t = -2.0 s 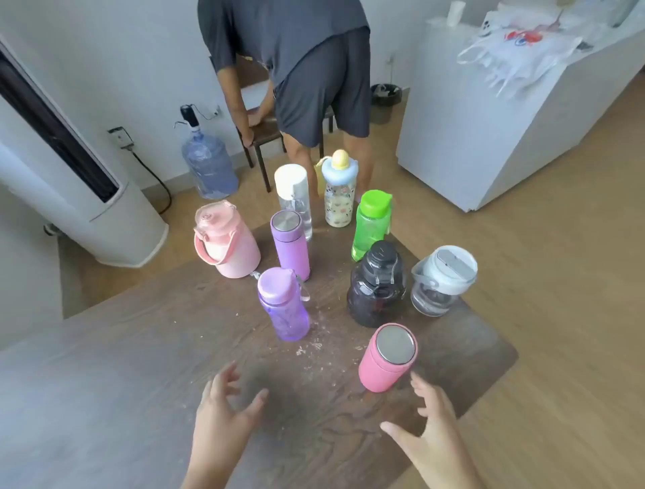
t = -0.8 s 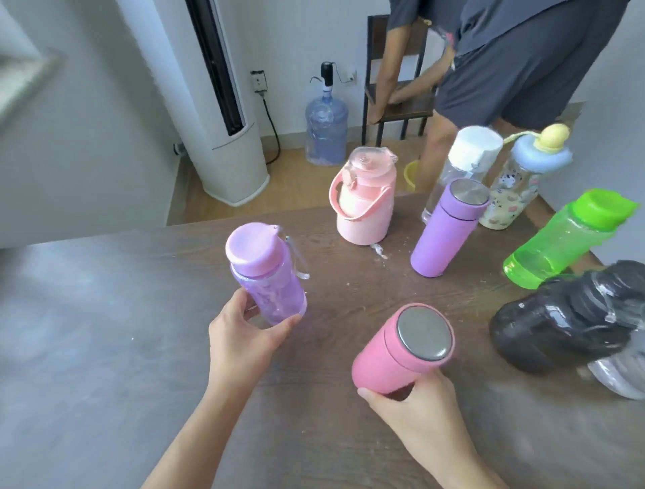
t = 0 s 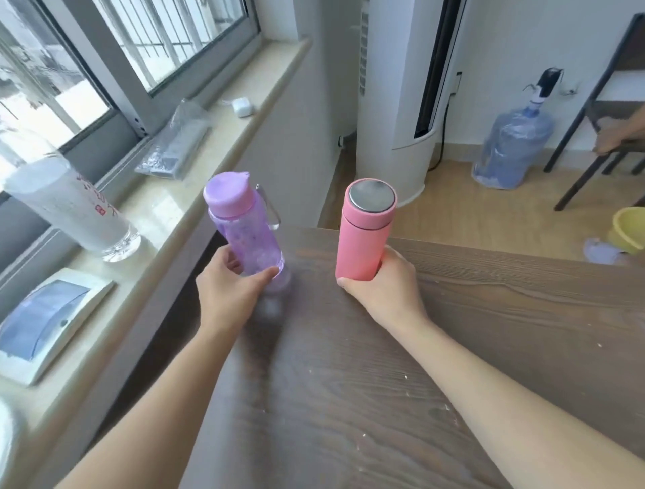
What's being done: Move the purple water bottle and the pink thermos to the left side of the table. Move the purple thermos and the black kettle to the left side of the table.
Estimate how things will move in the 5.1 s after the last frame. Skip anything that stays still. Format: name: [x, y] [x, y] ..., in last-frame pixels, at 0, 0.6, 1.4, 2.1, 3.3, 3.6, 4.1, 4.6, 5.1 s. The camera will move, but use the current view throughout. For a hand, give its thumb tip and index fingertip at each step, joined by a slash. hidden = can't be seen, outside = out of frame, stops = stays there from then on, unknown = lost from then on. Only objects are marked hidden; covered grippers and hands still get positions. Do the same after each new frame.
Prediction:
translucent purple water bottle: [245, 230] [238, 214] stops
pink thermos with steel top: [364, 232] [344, 223] stops
purple thermos with steel top: outside outside outside outside outside [471, 338] [185, 323] [195, 289] [196, 289]
large black kettle bottle: outside outside outside outside outside [627, 399] [328, 322] [314, 305] [315, 305]
left hand: [277, 270]/[254, 254] [265, 258]/[249, 241] [505, 372]/[507, 352] outside outside [473, 389]/[454, 368] [236, 362]/[214, 344] [241, 333]/[220, 312] [237, 336]/[217, 314]
right hand: [343, 280]/[359, 274] [323, 269]/[345, 261] [595, 427]/[604, 392] outside outside [563, 478]/outside [290, 399]/[351, 328] [282, 371]/[341, 310] [287, 369]/[342, 307]

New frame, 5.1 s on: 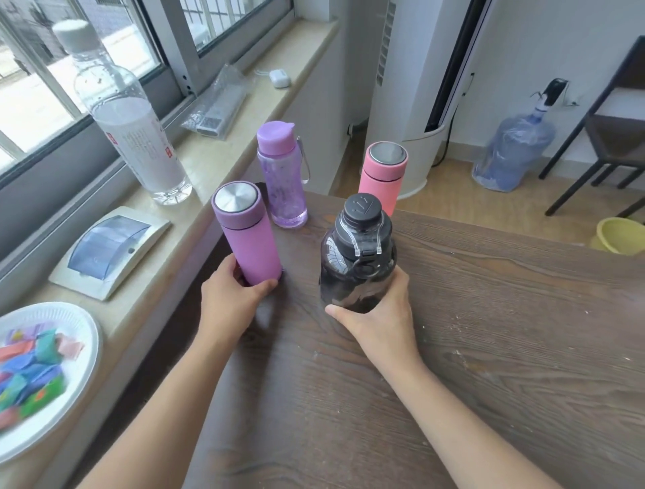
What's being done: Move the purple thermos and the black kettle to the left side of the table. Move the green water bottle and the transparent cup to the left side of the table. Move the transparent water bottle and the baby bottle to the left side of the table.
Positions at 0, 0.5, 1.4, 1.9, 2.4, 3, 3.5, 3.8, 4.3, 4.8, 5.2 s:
green water bottle: outside outside outside outside outside [500, 380] [231, 360] [208, 352] stops
transparent cup with white and grey lid: outside outside outside outside outside [609, 417] [370, 382] [338, 380] [339, 375] stops
left hand: [275, 283]/[259, 262] [401, 361]/[403, 339] outside outside outside [485, 424]/[463, 385] [261, 395]/[233, 362] [246, 384]/[222, 353] [269, 452]/[260, 455] outside outside
right hand: [326, 310]/[378, 260] [461, 378]/[469, 353] outside outside outside [564, 481]/[603, 437] [339, 443]/[374, 392] [312, 437]/[349, 390] [369, 447]/[394, 367] outside outside

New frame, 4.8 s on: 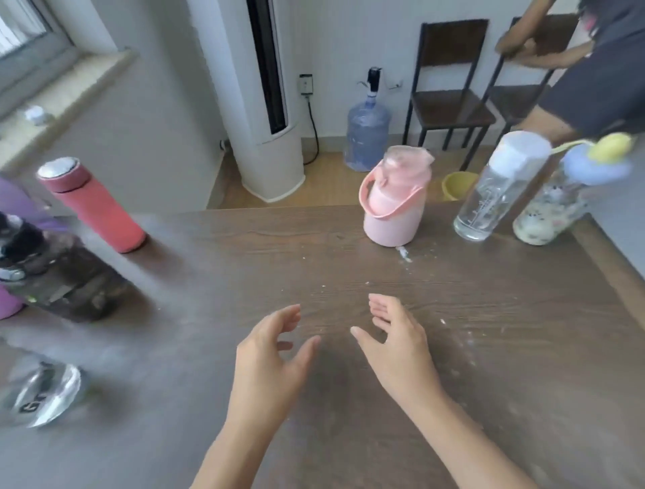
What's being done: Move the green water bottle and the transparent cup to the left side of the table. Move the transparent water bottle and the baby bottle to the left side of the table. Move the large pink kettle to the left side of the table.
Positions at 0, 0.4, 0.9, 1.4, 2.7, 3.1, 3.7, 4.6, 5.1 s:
transparent water bottle with white cap: [499, 188] [499, 188] [492, 184] [484, 210] outside outside outside hidden hidden
patterned baby bottle with blue and yellow lid: [568, 192] [568, 192] [566, 191] [551, 221] [18, 453] outside outside outside hidden
left hand: [315, 341]/[301, 310] [483, 252]/[451, 219] [501, 224]/[467, 202] [496, 256]/[457, 231] outside outside outside [289, 336]/[267, 303] [396, 237]/[377, 213]
right hand: [353, 331]/[368, 299] [528, 267]/[548, 253] [529, 229]/[553, 218] [516, 266]/[544, 249] outside/[15, 484] outside outside [317, 325]/[324, 297] [399, 241]/[417, 207]

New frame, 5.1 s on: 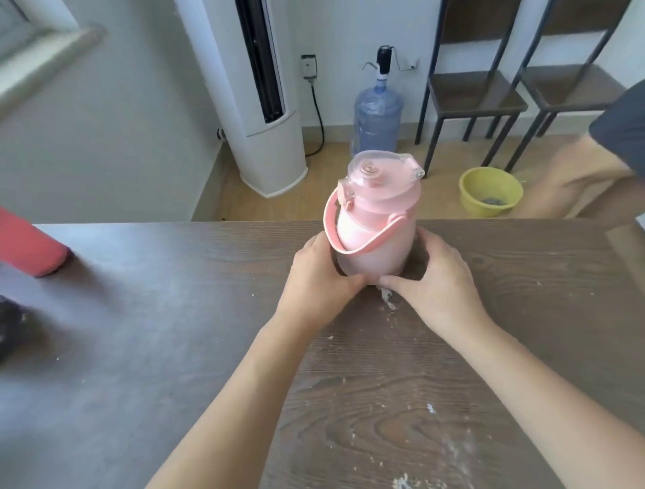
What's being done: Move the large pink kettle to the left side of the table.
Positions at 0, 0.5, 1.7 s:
large pink kettle with handle: [374, 217] [301, 218] [76, 232]
left hand: [372, 275]/[351, 238] [309, 282]/[289, 241] [116, 291]/[86, 254]
right hand: [376, 280]/[407, 232] [313, 289]/[337, 237] [117, 290]/[147, 230]

